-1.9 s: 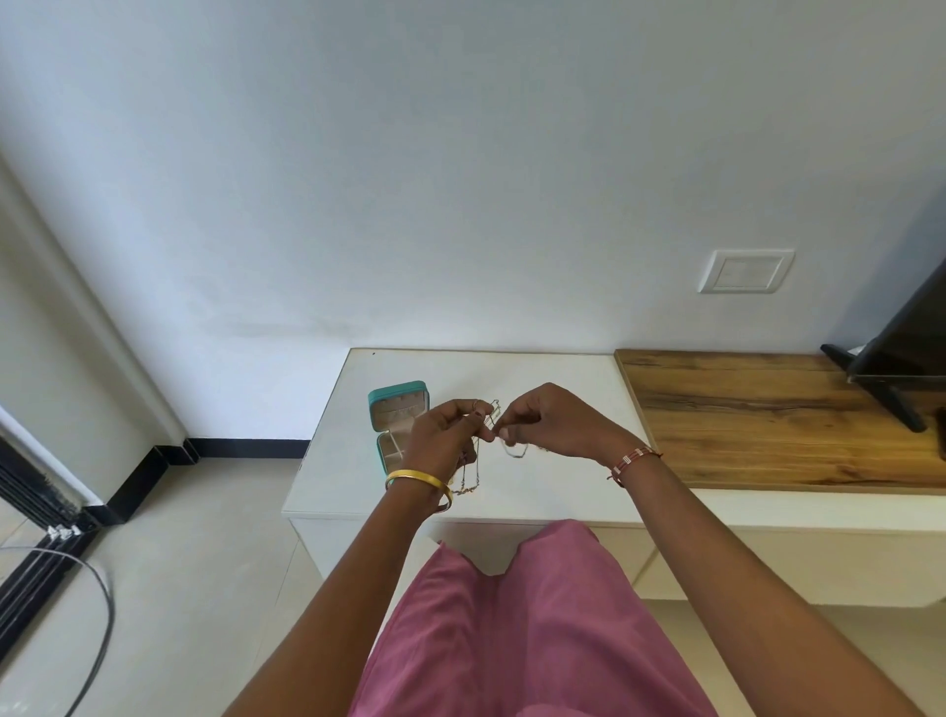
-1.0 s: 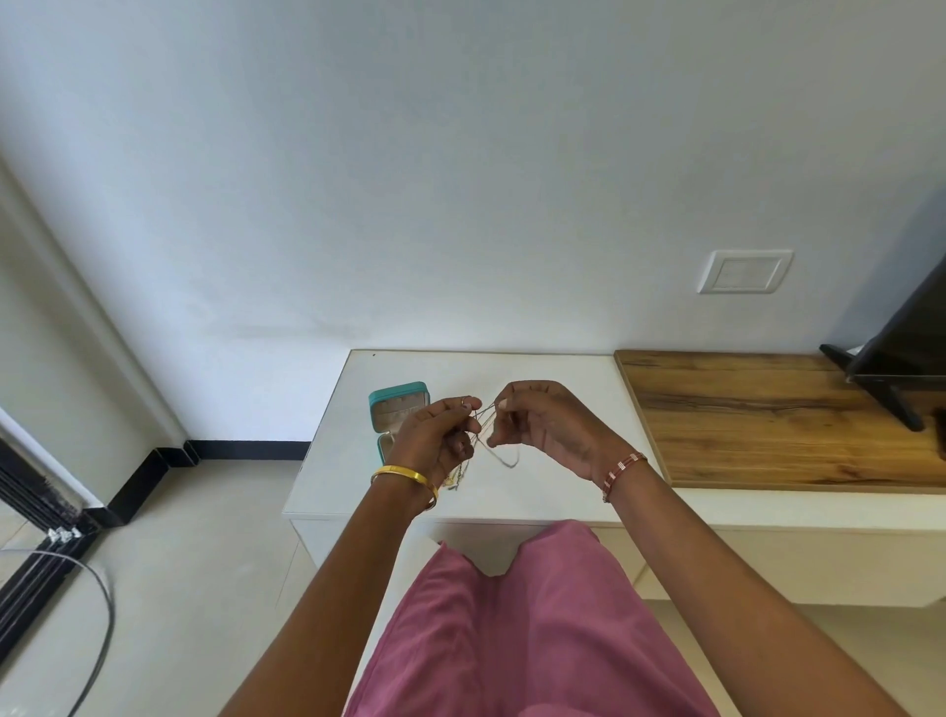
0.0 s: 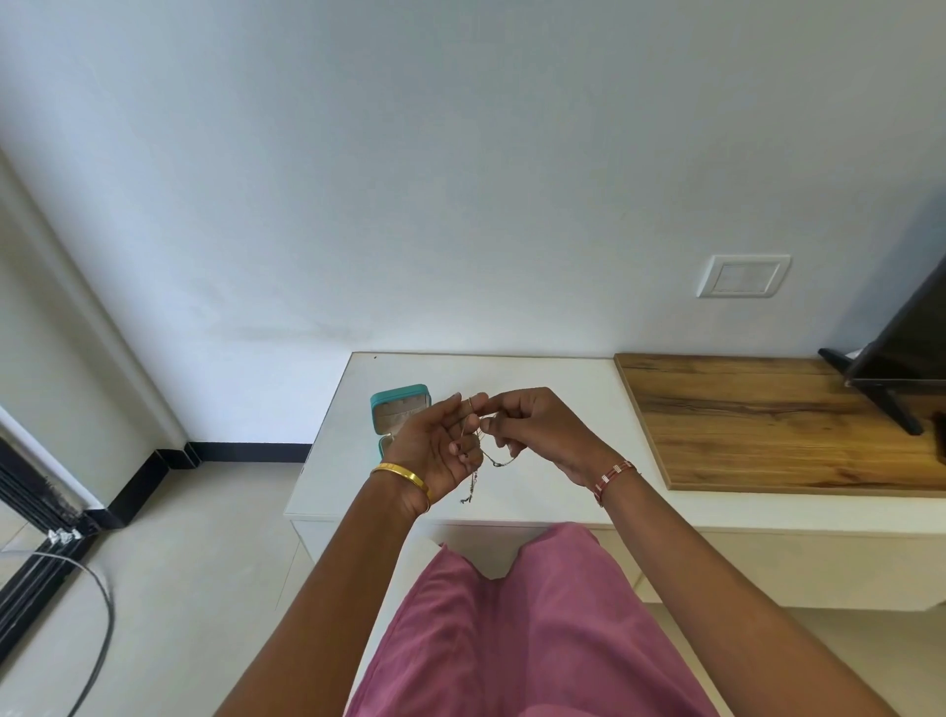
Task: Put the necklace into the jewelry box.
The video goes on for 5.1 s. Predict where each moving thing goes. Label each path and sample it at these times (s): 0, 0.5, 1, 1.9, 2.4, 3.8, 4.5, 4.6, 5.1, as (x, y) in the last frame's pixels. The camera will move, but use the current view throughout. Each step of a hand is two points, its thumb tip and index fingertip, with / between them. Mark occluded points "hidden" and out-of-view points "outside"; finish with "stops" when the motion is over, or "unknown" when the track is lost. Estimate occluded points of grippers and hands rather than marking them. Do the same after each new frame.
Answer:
thin gold chain necklace with small charms: (480, 455) (482, 457) (479, 454) (503, 438) (488, 438) (460, 431) (432, 420) (426, 425) (400, 418)
left hand: (464, 399)/(491, 403) (467, 398)/(490, 402) (464, 394)/(495, 394) (486, 404)/(494, 411) (449, 379)/(454, 396) (405, 430)/(415, 426) (377, 388)/(383, 390) stops
right hand: (479, 423)/(467, 413) (478, 416)/(481, 421) (476, 410)/(480, 416) (484, 388)/(485, 404) (485, 399)/(485, 420) (452, 400)/(445, 404) (418, 399)/(415, 405) (412, 404)/(410, 408) (390, 392)/(390, 396)

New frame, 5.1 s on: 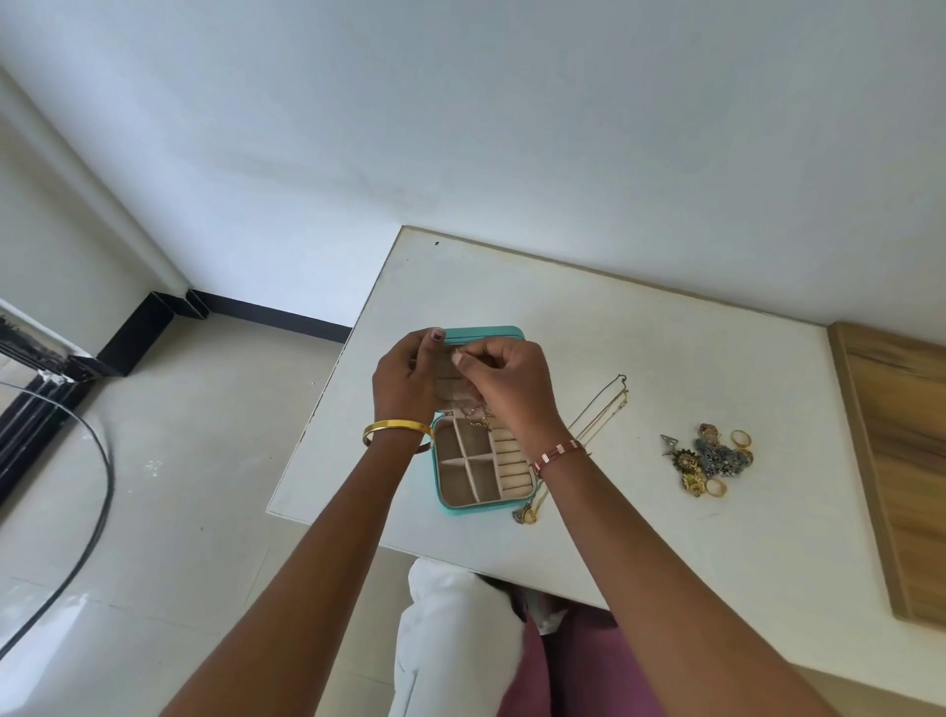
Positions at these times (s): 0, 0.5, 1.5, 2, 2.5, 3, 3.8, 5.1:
left hand: (428, 327)/(440, 332) (433, 331)/(441, 332) (431, 343)/(434, 330) (433, 393)/(437, 384) (430, 399)/(431, 383) stops
right hand: (456, 351)/(455, 355) (481, 349)/(484, 347) (525, 409)/(519, 396) (494, 437)/(500, 420) (494, 395)/(498, 389) (507, 416)/(516, 406) (502, 396)/(506, 395) (512, 392)/(507, 385)

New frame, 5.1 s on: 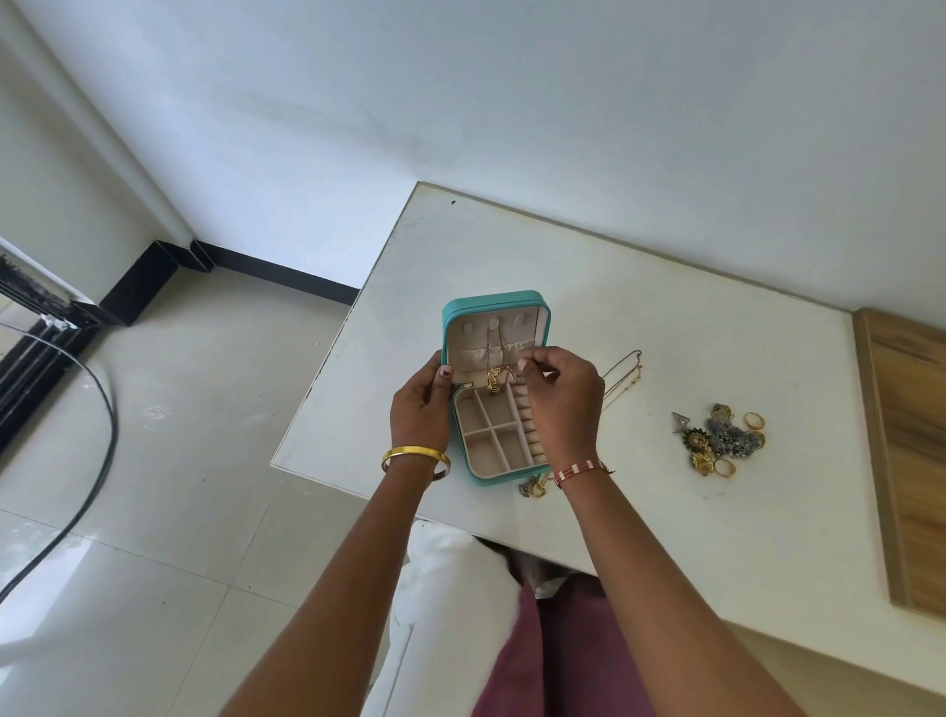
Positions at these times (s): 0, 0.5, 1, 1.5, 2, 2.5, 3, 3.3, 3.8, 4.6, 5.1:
teal jewelry box: (494, 386) (488, 385) (492, 385) (492, 385) (492, 385) (499, 386) (503, 394) (480, 401) (482, 421) stops
gold necklace with heart pendant: (615, 395) (615, 395) (615, 395) (615, 395) (615, 395) (615, 395) (615, 395) (615, 395) (615, 395) (663, 503) (805, 680)
left hand: (443, 366)/(444, 349) (442, 367)/(443, 350) (442, 366)/(444, 349) (443, 368)/(444, 352) (444, 369)/(445, 353) (443, 367)/(444, 349) (443, 404)/(439, 384) (418, 411)/(417, 393) (406, 426)/(411, 407) (498, 499)/(513, 483) (552, 517)/(563, 533)
right hand: (526, 360)/(521, 352) (505, 401)/(504, 387) (499, 382)/(509, 372) (502, 402)/(513, 386) (508, 381)/(508, 378) (543, 366)/(535, 358) (544, 398)/(542, 385) (522, 396)/(522, 384) (569, 434)/(562, 427) (555, 482)/(554, 472) (597, 525)/(609, 535)

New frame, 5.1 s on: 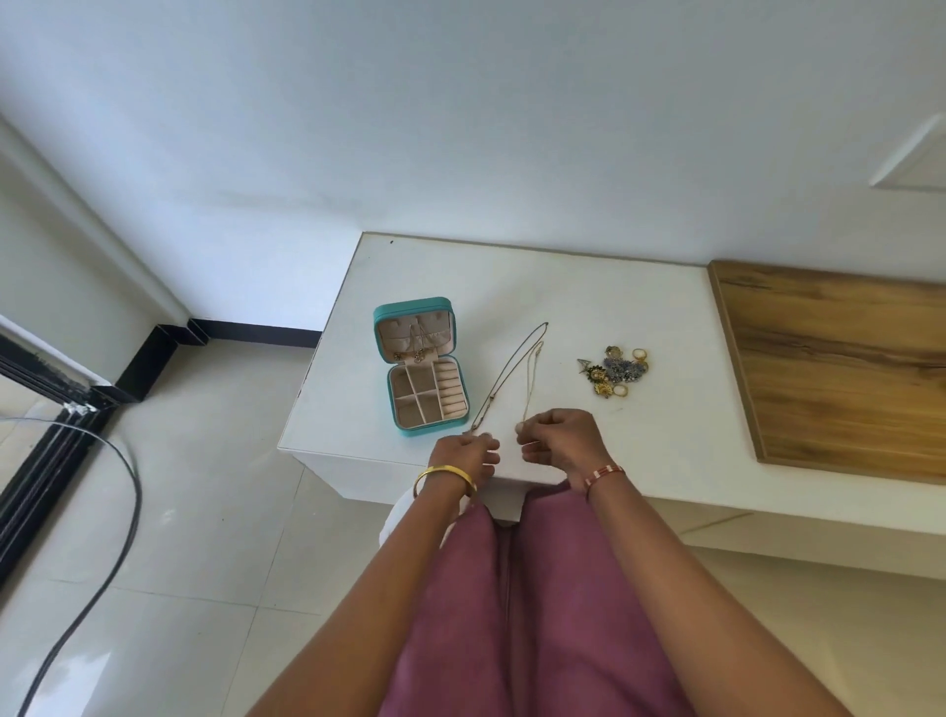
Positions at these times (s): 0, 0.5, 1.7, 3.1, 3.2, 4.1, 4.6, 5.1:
gold necklace with heart pendant: (529, 386) (535, 482) (521, 500) (539, 573) (545, 574) (533, 521) (530, 507) (557, 565)
left hand: (487, 437)/(500, 450) (524, 392)/(535, 401) (523, 360)/(544, 350) (541, 427)/(562, 373) (542, 433)/(563, 373) (508, 404)/(519, 370) (495, 403)/(521, 374) (551, 412)/(560, 402)
right hand: (516, 432)/(522, 433) (531, 453)/(537, 455) (538, 395)/(523, 415) (543, 413)/(545, 435) (539, 418)/(539, 444) (585, 393)/(585, 386) (601, 376)/(588, 364) (566, 382)/(565, 368)

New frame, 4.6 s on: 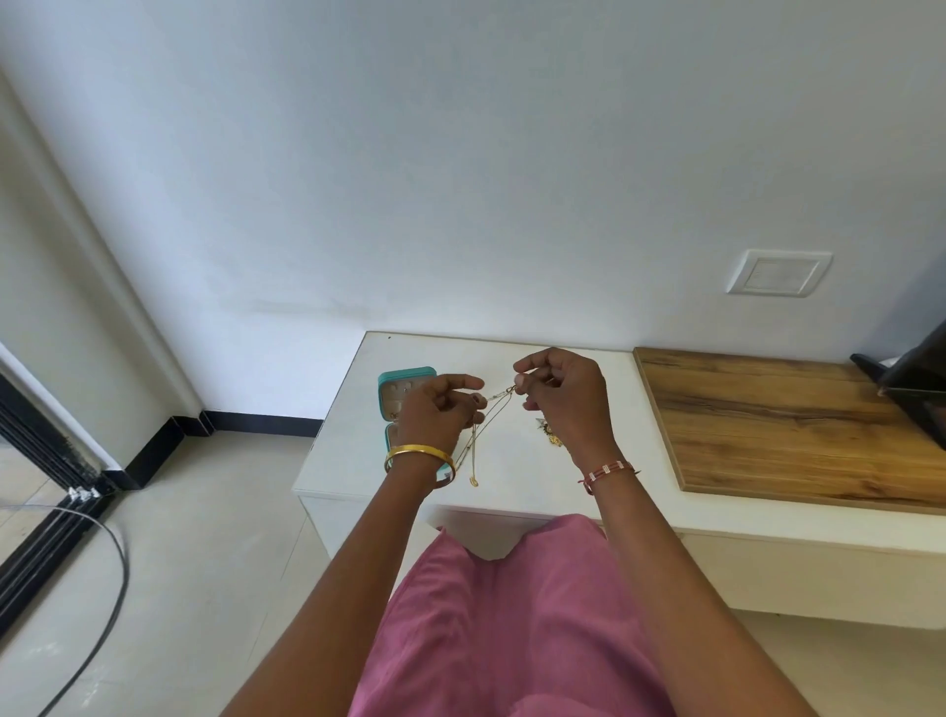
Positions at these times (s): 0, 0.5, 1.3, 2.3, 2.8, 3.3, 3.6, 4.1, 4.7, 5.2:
gold necklace with heart pendant: (479, 421) (492, 444) (480, 449) (485, 418) (502, 391) (494, 404) (495, 446) (502, 434) (500, 436) (475, 412)
left hand: (464, 401)/(479, 383) (497, 402)/(504, 399) (481, 385)/(488, 392) (473, 397)/(492, 385) (489, 392)/(505, 404) (480, 384)/(497, 393) (481, 390)/(499, 394) (469, 404)/(476, 402) (471, 395)/(490, 415) (432, 373)/(436, 395)
right hand: (525, 379)/(516, 370) (503, 378)/(501, 369) (480, 416)/(477, 423) (516, 364)/(495, 340) (526, 371)/(511, 328) (502, 401)/(483, 398) (495, 423)/(491, 417) (501, 404)/(496, 414) (492, 398)/(493, 415) (483, 406)/(496, 430)

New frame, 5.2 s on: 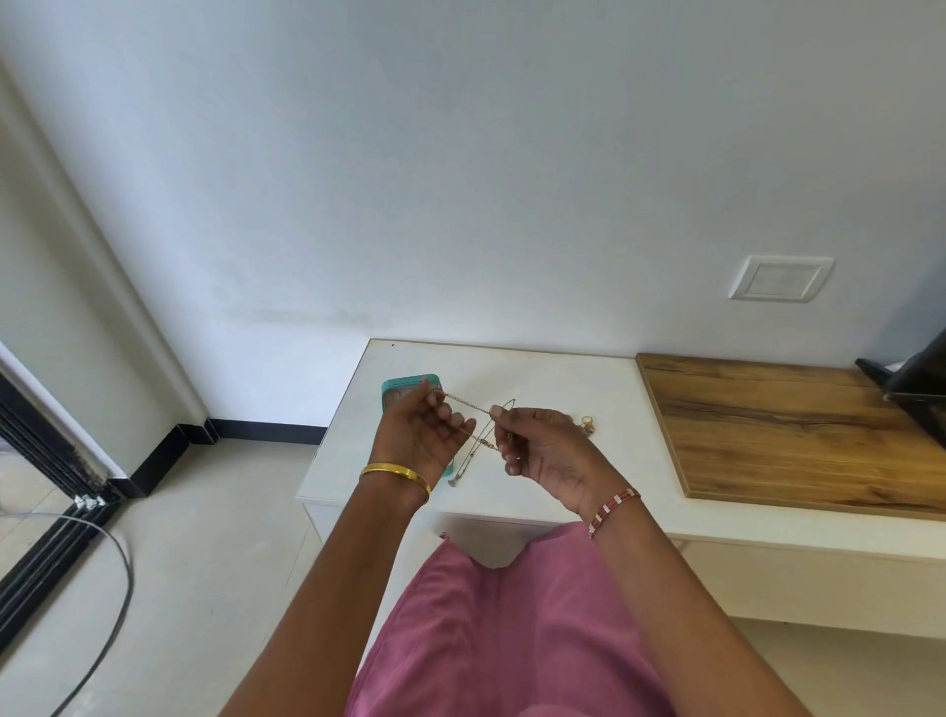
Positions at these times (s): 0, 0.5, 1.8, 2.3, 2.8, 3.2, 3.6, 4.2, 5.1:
teal jewelry box: (405, 389) (405, 389) (405, 389) (405, 389) (406, 399) (405, 399) (405, 400) (410, 402) (411, 409)
gold necklace with heart pendant: (477, 418) (477, 422) (438, 416) (421, 399) (420, 404) (422, 404) (423, 405) stops
left hand: (435, 380)/(439, 402) (444, 409)/(457, 420) (400, 408)/(405, 414) (391, 406)/(383, 388) (383, 405)/(382, 392) (385, 409)/(382, 395) (385, 408)/(382, 397) (390, 406)/(387, 399) (396, 441)/(389, 429)
right hand: (485, 413)/(499, 437) (488, 404)/(485, 411) (432, 396)/(432, 397) (420, 386)/(420, 387) (422, 386)/(423, 386) (426, 381)/(427, 380) (431, 383)/(433, 382) (453, 401)/(450, 395) (426, 432)/(435, 420)

